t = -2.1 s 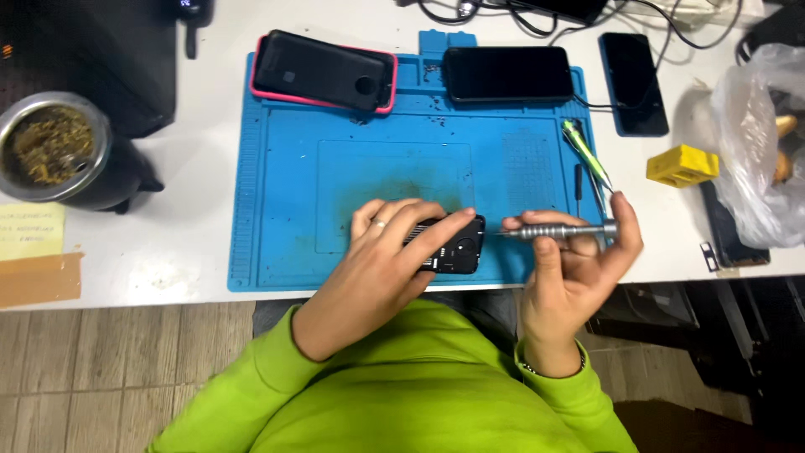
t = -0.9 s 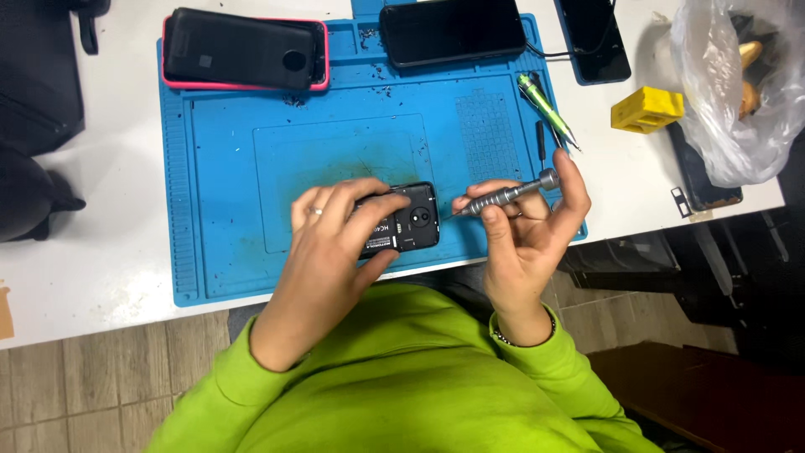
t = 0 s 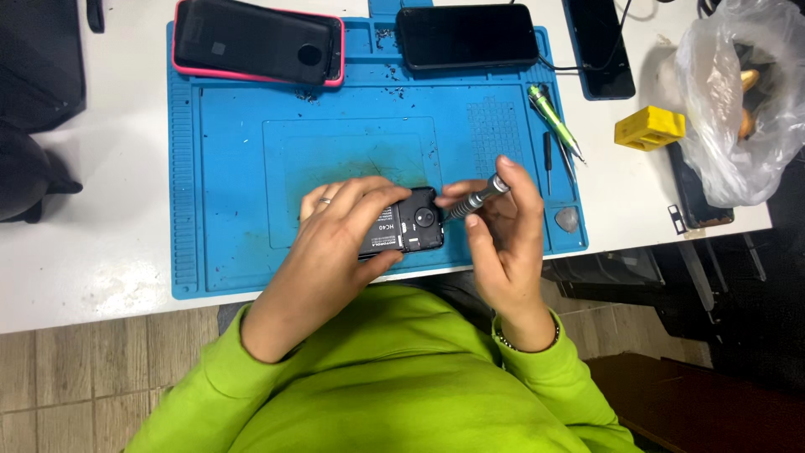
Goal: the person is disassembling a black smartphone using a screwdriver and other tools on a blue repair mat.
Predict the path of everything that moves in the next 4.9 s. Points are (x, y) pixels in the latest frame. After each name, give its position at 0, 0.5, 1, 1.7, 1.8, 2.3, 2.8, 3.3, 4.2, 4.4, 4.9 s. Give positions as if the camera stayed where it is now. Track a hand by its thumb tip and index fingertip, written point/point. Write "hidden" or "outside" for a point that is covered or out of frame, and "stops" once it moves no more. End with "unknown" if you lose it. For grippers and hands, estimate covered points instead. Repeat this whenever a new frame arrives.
black smartphone with exposed battery: (384, 224) (384, 224) (383, 224) (382, 225) (382, 226) (380, 226) (381, 225) (385, 223) (400, 224) (398, 225) (391, 220)
silver precision screwdriver: (475, 200) (470, 185) (468, 185) (473, 183) (469, 188) (468, 194) (469, 197) (578, 157) (537, 196) (512, 213) (590, 201)
left hand: (399, 258)/(408, 196) (397, 258)/(407, 198) (398, 258)/(406, 198) (398, 258)/(406, 198) (398, 259)/(406, 199) (397, 260)/(405, 200) (397, 260)/(405, 200) (397, 260)/(405, 199) (424, 258)/(421, 189) (420, 259)/(427, 191) (407, 258)/(423, 168)
right hand: (471, 214)/(506, 160) (468, 201)/(487, 144) (456, 204)/(480, 146) (443, 208)/(482, 148) (452, 208)/(479, 152) (452, 217)/(479, 159) (451, 217)/(480, 164) (552, 182)/(632, 130) (521, 206)/(554, 179) (486, 216)/(523, 206) (562, 193)/(607, 195)

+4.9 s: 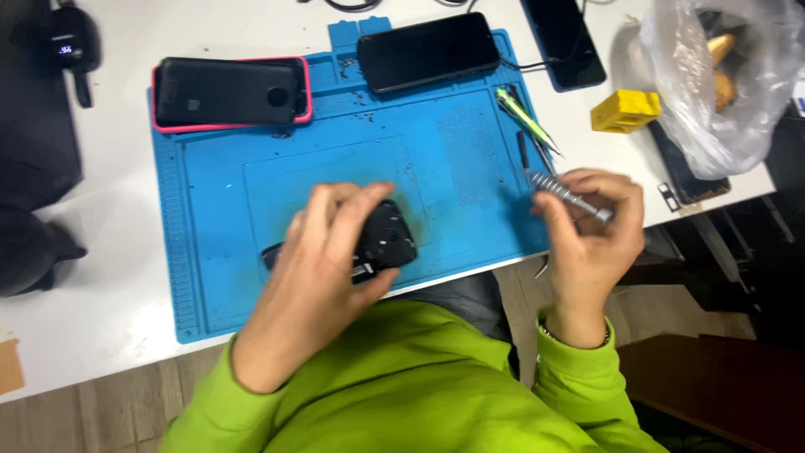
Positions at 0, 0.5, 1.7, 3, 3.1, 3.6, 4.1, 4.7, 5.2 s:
black smartphone with exposed battery: (367, 244) (323, 229) (313, 242) (315, 251) (313, 254) (316, 256) (314, 255) (332, 251) (322, 264)
silver precision screwdriver: (566, 195) (558, 182) (540, 178) (547, 179) (547, 179) (544, 168) (516, 163) stops
thin metal pry pick: (551, 214) (551, 214) (551, 214) (551, 214) (551, 214) (551, 214) (552, 212) (577, 182) (414, 244)
left hand: (391, 277)/(388, 192) (376, 239)/(307, 175) (342, 245)/(321, 227) (352, 259)/(339, 243) (349, 259)/(339, 244) (349, 264)/(335, 243) (349, 262)/(335, 243) (350, 259)/(339, 241) (362, 270)/(354, 237)
right hand: (533, 193)/(575, 189) (547, 179)/(567, 181) (526, 177)/(528, 182) (632, 183)/(632, 176) (596, 199)/(603, 195) (556, 199)/(568, 194) (552, 212)/(567, 205) (587, 178)/(582, 185) (415, 240)/(413, 234)

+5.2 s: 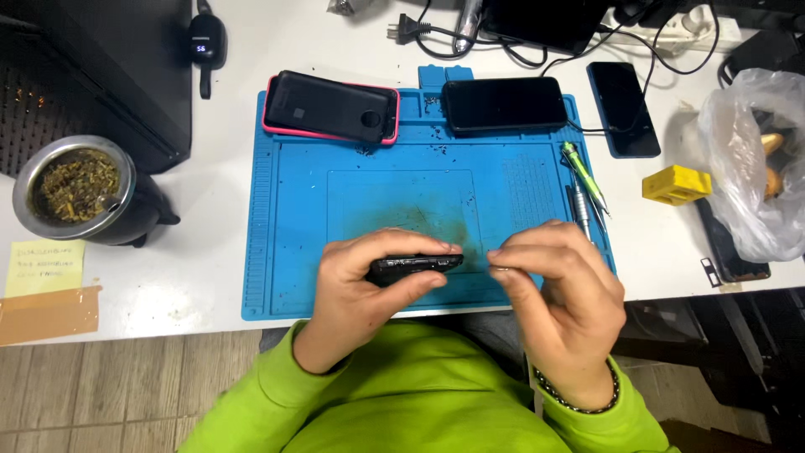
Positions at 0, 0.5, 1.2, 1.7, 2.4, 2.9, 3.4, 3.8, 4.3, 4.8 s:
thin metal pry pick: (492, 266) (471, 258) (471, 262) (471, 264) (455, 266) (458, 256) (441, 243) (424, 244) (426, 246) (412, 247)
right hand: (502, 260)/(499, 256) (489, 262)/(485, 256) (487, 271)/(484, 258) (486, 259)/(481, 273) (466, 269)/(464, 269) (469, 254)/(486, 259) (449, 241)/(464, 243) (430, 243)/(449, 246) (425, 238)/(453, 242) (419, 247)/(428, 248)

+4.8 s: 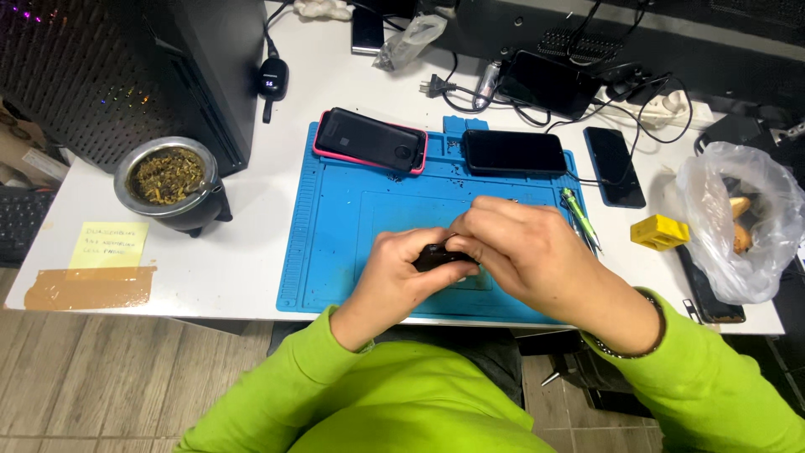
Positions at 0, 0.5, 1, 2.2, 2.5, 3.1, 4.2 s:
black smartphone with exposed battery: (440, 258) (451, 258) (515, 266) (484, 264) (487, 272) (471, 269) (468, 273)
thin metal pry pick: (447, 242) (459, 246) (520, 244) (518, 265) (516, 268) hidden hidden
left hand: (473, 267)/(460, 261) (487, 267)/(473, 261) (531, 282)/(512, 273) (511, 276)/(514, 260) (508, 279)/(513, 265) (498, 285)/(493, 260) (485, 282)/(498, 250)
right hand: (454, 240)/(459, 244) (485, 241)/(483, 247) (528, 232)/(545, 254) (524, 262)/(520, 269) (521, 266)/(518, 273) (514, 268)/(503, 260) (516, 253)/(503, 244)

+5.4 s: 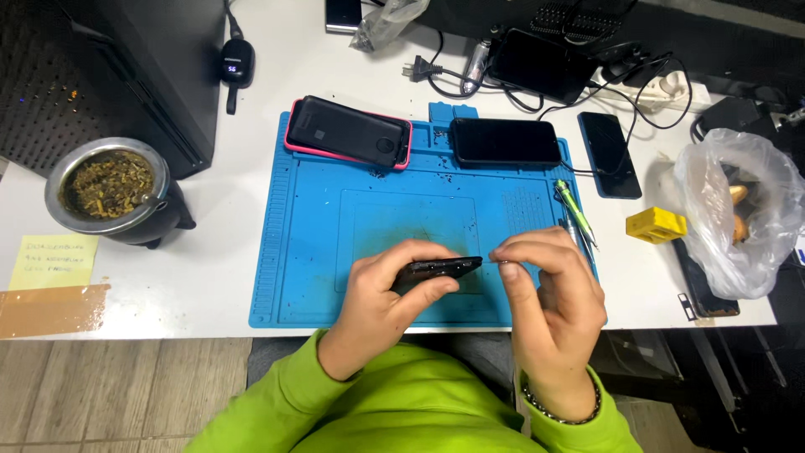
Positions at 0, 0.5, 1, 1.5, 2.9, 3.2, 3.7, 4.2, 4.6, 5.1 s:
black smartphone with exposed battery: (436, 269) (437, 283) (439, 284) (440, 286) (448, 275) (451, 278) (464, 269) (470, 277) (466, 275) (459, 270)
thin metal pry pick: (488, 260) (474, 275) (469, 285) (473, 284) (505, 271) (506, 274) (513, 270) (522, 284) (516, 283) (510, 288)
left hand: (458, 285)/(454, 261) (470, 297)/(458, 270) (465, 292)/(459, 269) (468, 296)/(461, 274) (465, 284)/(463, 266) (469, 292)/(467, 273) (497, 303)/(461, 200) (499, 307)/(478, 211) (492, 301)/(475, 216) (488, 302)/(468, 201)
right hand: (508, 258)/(500, 256) (495, 278)/(489, 271) (484, 292)/(484, 285) (484, 287)/(485, 281) (522, 282)/(526, 274) (526, 280)/(518, 278) (526, 270)/(522, 302) (530, 283)/(533, 335) (526, 281)/(520, 328) (520, 290)/(529, 336)

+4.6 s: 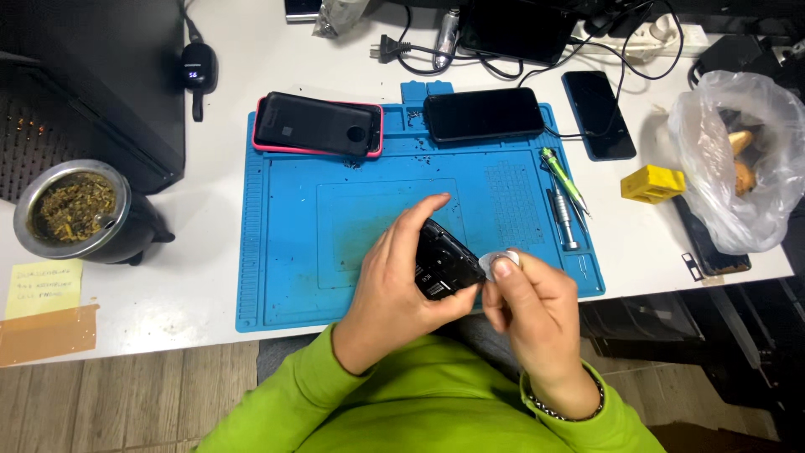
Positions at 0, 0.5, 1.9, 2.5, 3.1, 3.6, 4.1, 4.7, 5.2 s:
black smartphone with exposed battery: (440, 260) (431, 257) (422, 255) (420, 271) (422, 274) (431, 288) (442, 294) (441, 306) (441, 302)
thin metal pry pick: (492, 264) (484, 270) (479, 275) (467, 293) (475, 295) stops
left hand: (471, 284)/(443, 199) (465, 286)/(433, 184) (452, 285)/(423, 184) (439, 300)/(436, 203) (462, 306)/(434, 207) (462, 320)/(450, 224) (460, 323)/(464, 237) (456, 335)/(467, 249) (458, 331)/(468, 250)
right hand: (501, 261)/(500, 310) (494, 272)/(509, 317) (485, 276)/(486, 318) (476, 298)/(489, 324) (482, 299)/(492, 329) (485, 296)/(510, 328) (480, 302)/(508, 327) (482, 297)/(516, 333) (480, 302)/(501, 321)

